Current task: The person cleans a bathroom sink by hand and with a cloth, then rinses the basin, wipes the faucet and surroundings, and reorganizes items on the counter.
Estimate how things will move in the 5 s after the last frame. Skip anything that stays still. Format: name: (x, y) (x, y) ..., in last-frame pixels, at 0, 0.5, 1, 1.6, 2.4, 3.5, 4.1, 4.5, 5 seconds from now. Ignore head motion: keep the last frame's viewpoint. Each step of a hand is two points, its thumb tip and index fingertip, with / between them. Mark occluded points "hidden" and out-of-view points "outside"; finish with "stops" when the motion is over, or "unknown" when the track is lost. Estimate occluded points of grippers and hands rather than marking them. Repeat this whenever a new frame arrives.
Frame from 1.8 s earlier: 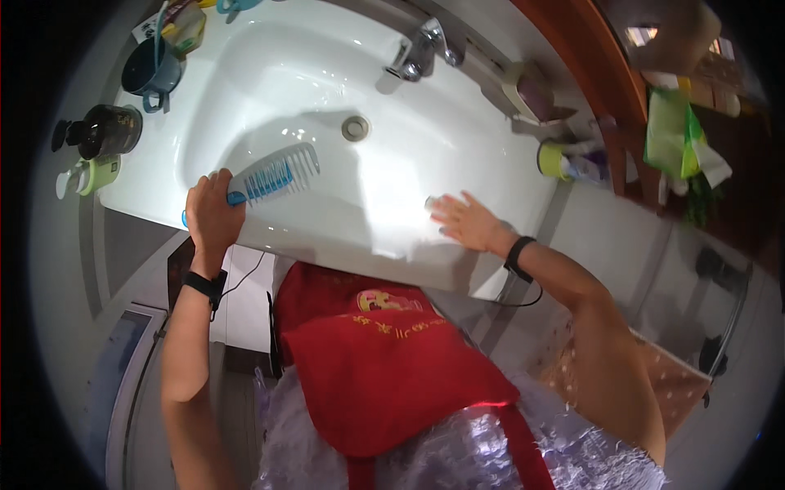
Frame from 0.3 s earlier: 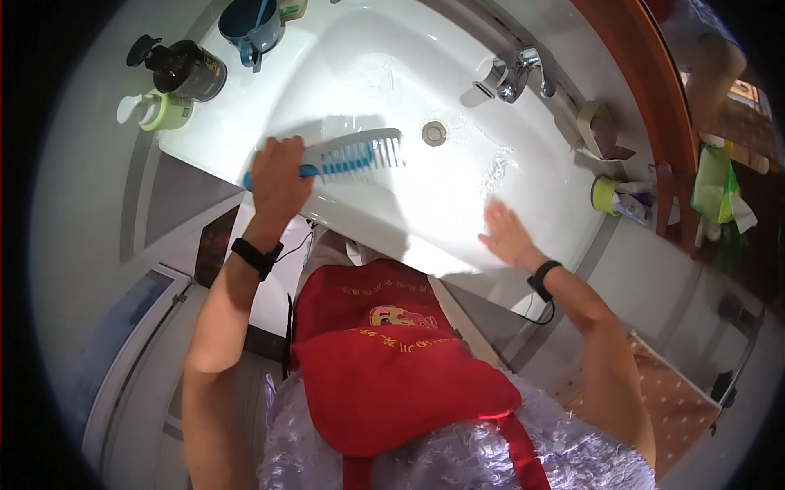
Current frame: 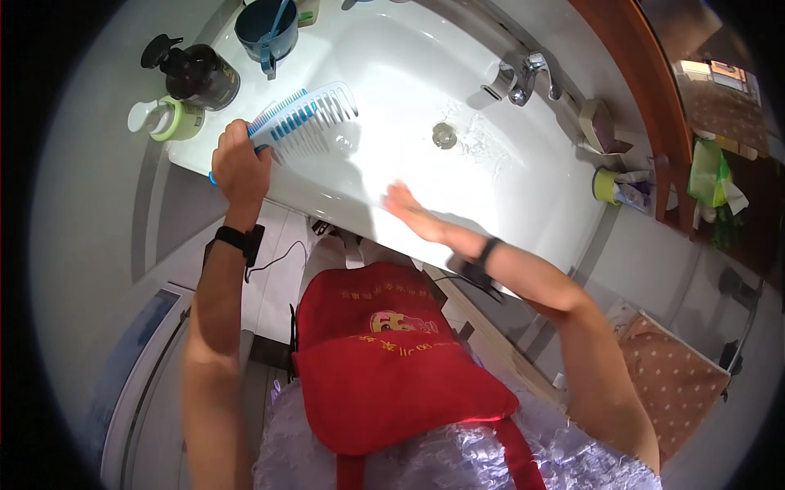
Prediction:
blue and white combs: (294, 121) (294, 127) (256, 136) (257, 134) (261, 125) (261, 129) (257, 132) (260, 129) (260, 122)
small pale cleaning cloth: hidden hidden hidden hidden hidden hidden (322, 82) (320, 57) (290, 166)
left hand: (260, 143)/(250, 127) (263, 152)/(244, 132) (246, 150)/(231, 139) (241, 165)/(222, 149) (237, 159)/(223, 148) (237, 166)/(223, 152) (239, 163)/(225, 149) (240, 159)/(225, 148) (235, 156)/(222, 146)
right hand: (382, 203)/(388, 190) (400, 211)/(407, 195) (273, 122)/(316, 97) (295, 107)/(339, 97) (326, 115)/(352, 84) (328, 96)/(330, 93) (342, 71)/(345, 58) (320, 52)/(328, 52) (295, 181)/(297, 178)

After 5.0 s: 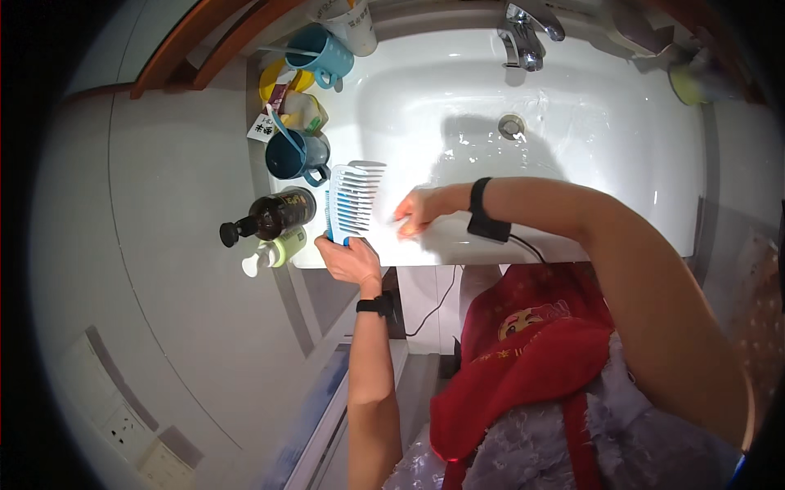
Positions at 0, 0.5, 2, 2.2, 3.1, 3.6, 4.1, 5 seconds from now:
small pale cleaning cloth: (396, 222) hidden (400, 85) (384, 73) (513, 83) (567, 97) (580, 189) (516, 152)
right hand: (406, 233)/(409, 227) (504, 195)/(496, 190) (409, 101)/(393, 93) (398, 91)/(381, 82) (547, 96)/(544, 83) (577, 106)/(564, 100) (593, 200)/(574, 189) (522, 160)/(513, 153)

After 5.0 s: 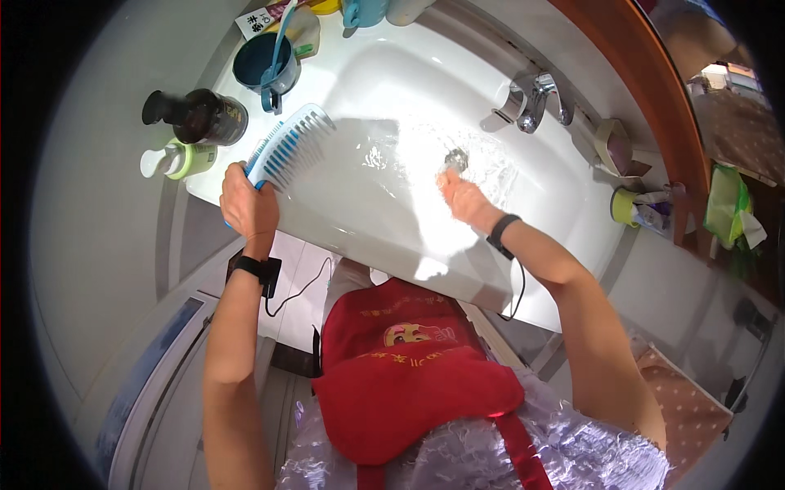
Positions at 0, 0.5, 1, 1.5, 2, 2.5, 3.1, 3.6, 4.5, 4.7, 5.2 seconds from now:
small pale cleaning cloth: (443, 183) (447, 187) (460, 151) (427, 153) (470, 159) (439, 146) (445, 153) (466, 152) (444, 160) (458, 174) (451, 149)
right hand: (445, 191)/(439, 182) (448, 194)/(443, 186) (460, 145)/(461, 145) (434, 149)/(434, 149) (471, 164)/(471, 158) (448, 158)/(437, 147) (455, 163)/(444, 157) (471, 164)/(466, 157) (455, 155)/(453, 157) (460, 169)/(460, 171) (459, 149)/(453, 146)

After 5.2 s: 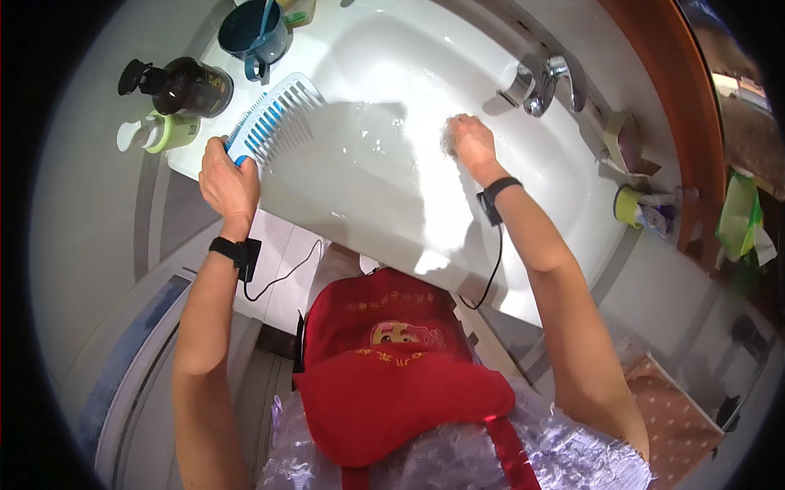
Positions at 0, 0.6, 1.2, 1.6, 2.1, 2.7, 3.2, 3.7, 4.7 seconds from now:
small pale cleaning cloth: (450, 132) (441, 150) (462, 130) (433, 137) (461, 134) (452, 153) (415, 141) (416, 81) hidden
right hand: (459, 132)/(453, 129) (446, 144)/(449, 148) (468, 132)/(463, 130) (447, 138)/(441, 137) (467, 135)/(460, 130) (456, 146)/(459, 147) (423, 144)/(415, 144) (433, 106)/(413, 85) (524, 123)/(502, 98)

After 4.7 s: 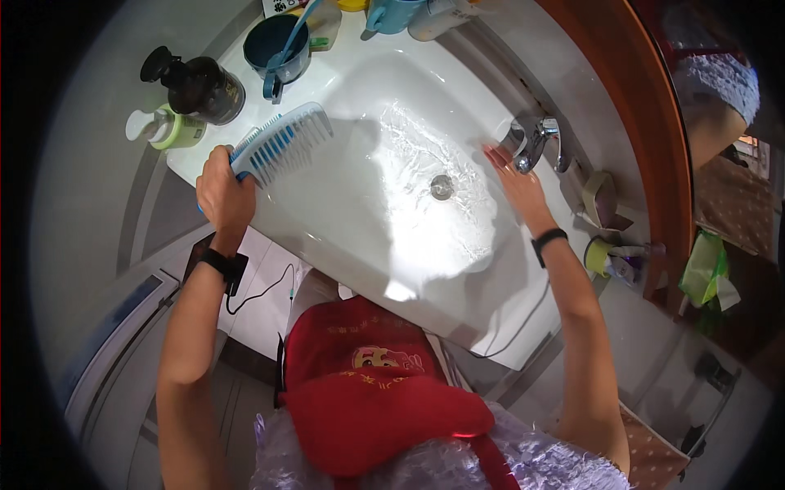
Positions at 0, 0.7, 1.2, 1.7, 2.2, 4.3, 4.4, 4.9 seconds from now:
right hand: (506, 173)/(489, 148) (403, 168)/(402, 142) (429, 76)/(440, 59) (434, 105)/(469, 84) (427, 173)/(448, 151) (442, 201)/(447, 180) (447, 198)/(452, 177) (442, 101)/(454, 75)

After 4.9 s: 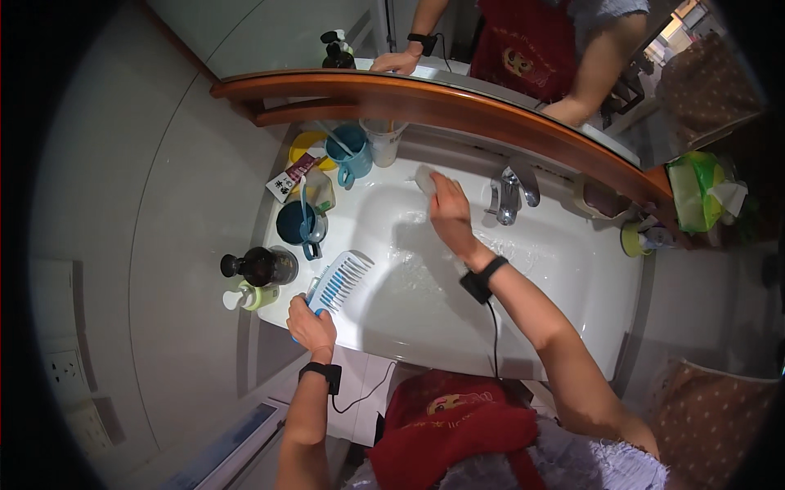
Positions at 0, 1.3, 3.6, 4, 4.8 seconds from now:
blue and white combs: (336, 284) (334, 283) (310, 281) (318, 278) (311, 279)
small pale cleaning cloth: (426, 180) (542, 218) hidden hidden hidden
left hand: (320, 311)/(305, 296) (320, 307)/(305, 295) (303, 307)/(293, 298) stops
right hand: (434, 197)/(430, 173) (540, 242)/(540, 215) (458, 293)/(454, 272) (524, 256)/(520, 249) (495, 221)/(499, 196)

